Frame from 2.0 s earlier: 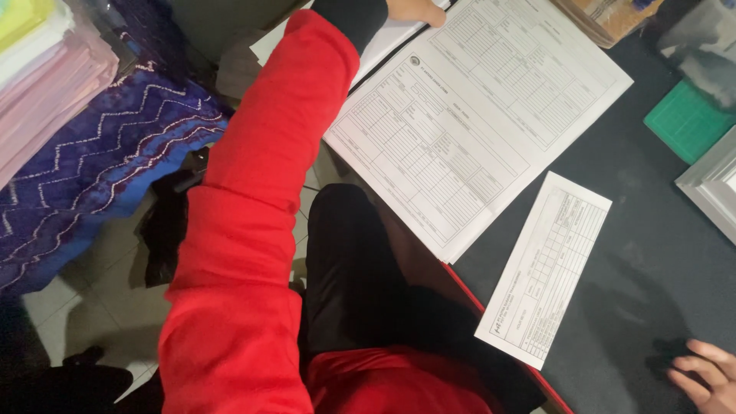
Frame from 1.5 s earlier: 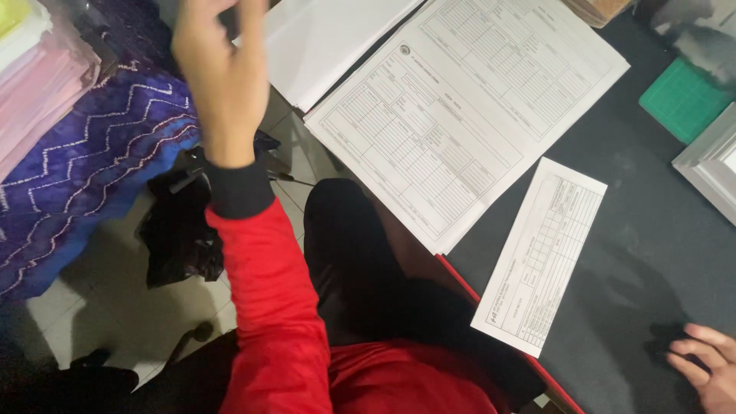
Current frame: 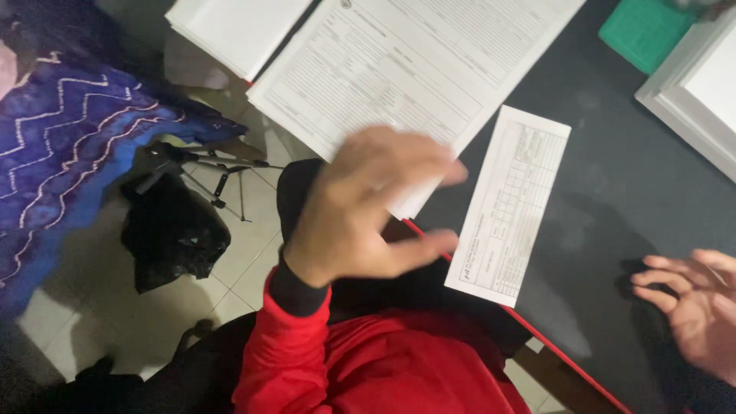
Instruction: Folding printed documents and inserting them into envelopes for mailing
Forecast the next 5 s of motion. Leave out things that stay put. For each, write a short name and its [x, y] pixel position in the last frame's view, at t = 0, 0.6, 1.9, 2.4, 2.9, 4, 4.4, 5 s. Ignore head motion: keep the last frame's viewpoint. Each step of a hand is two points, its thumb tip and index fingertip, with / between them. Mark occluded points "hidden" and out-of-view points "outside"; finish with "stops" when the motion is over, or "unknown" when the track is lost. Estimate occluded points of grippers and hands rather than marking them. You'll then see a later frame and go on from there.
printed checklist sheet with fold creases: [509, 205] [502, 195] [673, 276] [679, 239] [590, 212] [567, 217] [549, 234] [561, 226]
left hand: [434, 232]/[431, 164] [490, 270]/[498, 280] [670, 354]/[655, 357] [613, 298]/[634, 293] [597, 285]/[601, 255] [539, 226]/[545, 192] [509, 207]/[539, 175] [623, 355]/[668, 312]
right hand: [714, 299]/[698, 256] [619, 287]/[581, 265] [688, 279]/[648, 248] outside/[724, 230] [713, 269]/[676, 218] [729, 258]/outside [714, 310]/[719, 319] [727, 320]/outside

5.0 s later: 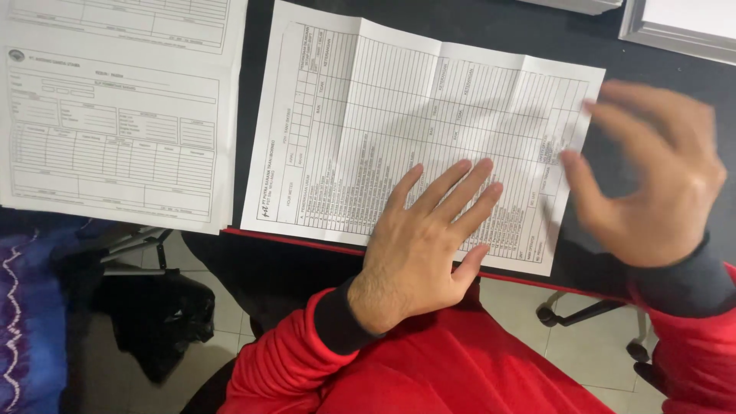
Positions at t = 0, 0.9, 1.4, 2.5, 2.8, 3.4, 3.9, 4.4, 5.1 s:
printed checklist sheet with fold creases: [423, 136] [415, 134] [407, 138] [385, 138] [390, 139] [400, 147] [415, 140] [419, 142] [423, 142]
left hand: [484, 247]/[497, 185] [463, 287]/[471, 248] [416, 248]/[427, 230] [311, 222]/[310, 207] [313, 223]/[309, 203] [378, 201]/[354, 116] [380, 170]/[347, 87] [383, 173]/[337, 87] [502, 256]/[513, 218]
right hand: [561, 160]/[580, 114] [477, 220]/[505, 82] [438, 212]/[396, 178] [360, 167]/[327, 109] [350, 140]/[329, 77] [357, 243]/[324, 129] [415, 235]/[414, 108] [474, 231]/[484, 120] [625, 127]/[647, 77]

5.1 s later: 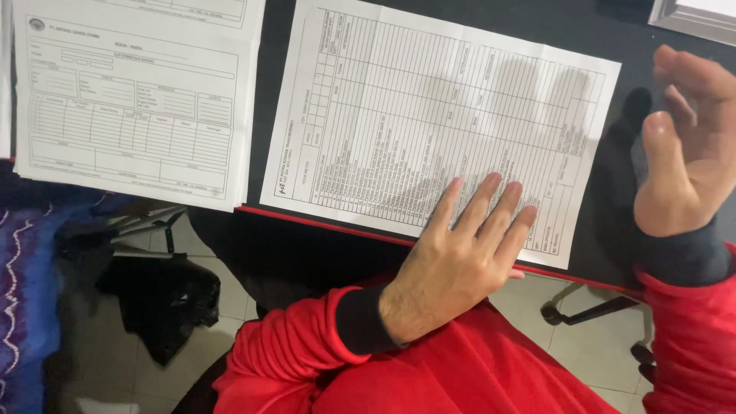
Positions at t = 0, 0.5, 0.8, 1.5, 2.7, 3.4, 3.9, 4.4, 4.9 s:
printed checklist sheet with fold creases: [439, 129] [441, 130] [440, 129] [438, 128] [484, 140] [509, 237] [470, 113] [243, 13] [193, 35]
left hand: [515, 247]/[529, 209] [564, 267]/[552, 172] [557, 256]/[548, 162] [548, 248]/[550, 165] [581, 235]/[583, 227] [483, 404]/[486, 410] [308, 295]/[292, 304] outside [96, 211]/[62, 154]
right hand: [650, 117]/[675, 66] [612, 124]/[633, 67] [622, 117]/[643, 66] [591, 132]/[616, 68] [658, 134]/[642, 111] [570, 114]/[565, 74] [493, 11]/[483, 7] outside outside

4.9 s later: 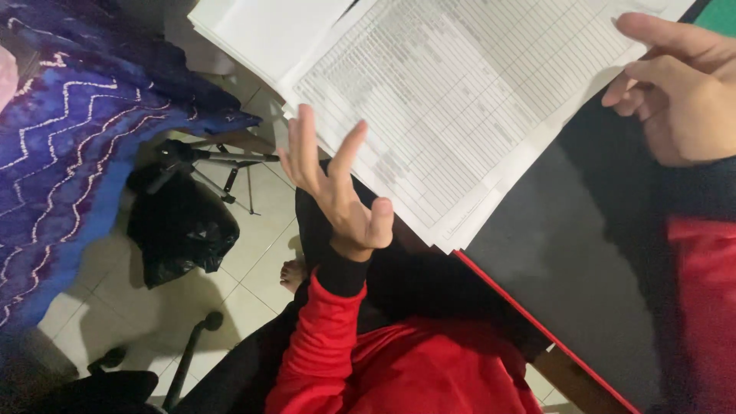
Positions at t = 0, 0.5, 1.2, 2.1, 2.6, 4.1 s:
printed checklist sheet with fold creases: [477, 69] [475, 72] [474, 74] [469, 82] [467, 81] [459, 90]
left hand: [385, 201]/[365, 127] [369, 167]/[374, 128] [367, 164]/[331, 103] [350, 155]/[285, 116] [342, 148]/[271, 116] [345, 151]/[337, 191]
right hand: [625, 64]/[616, 24] [655, 30]/[665, 27] [679, 46]/[696, 46] [558, 86]/[582, 5] [549, 91]/[579, 5] [485, 156]/[506, 74]

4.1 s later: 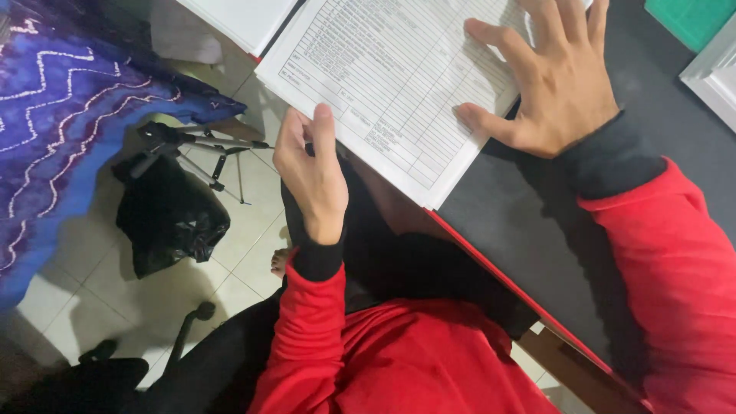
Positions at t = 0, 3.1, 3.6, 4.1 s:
left hand: [320, 107]/[314, 151] [352, 122]/[351, 151] [352, 131]/[344, 164] [357, 130]/[355, 155]
right hand: [460, 110]/[479, 26] [483, 26]/outside unknown

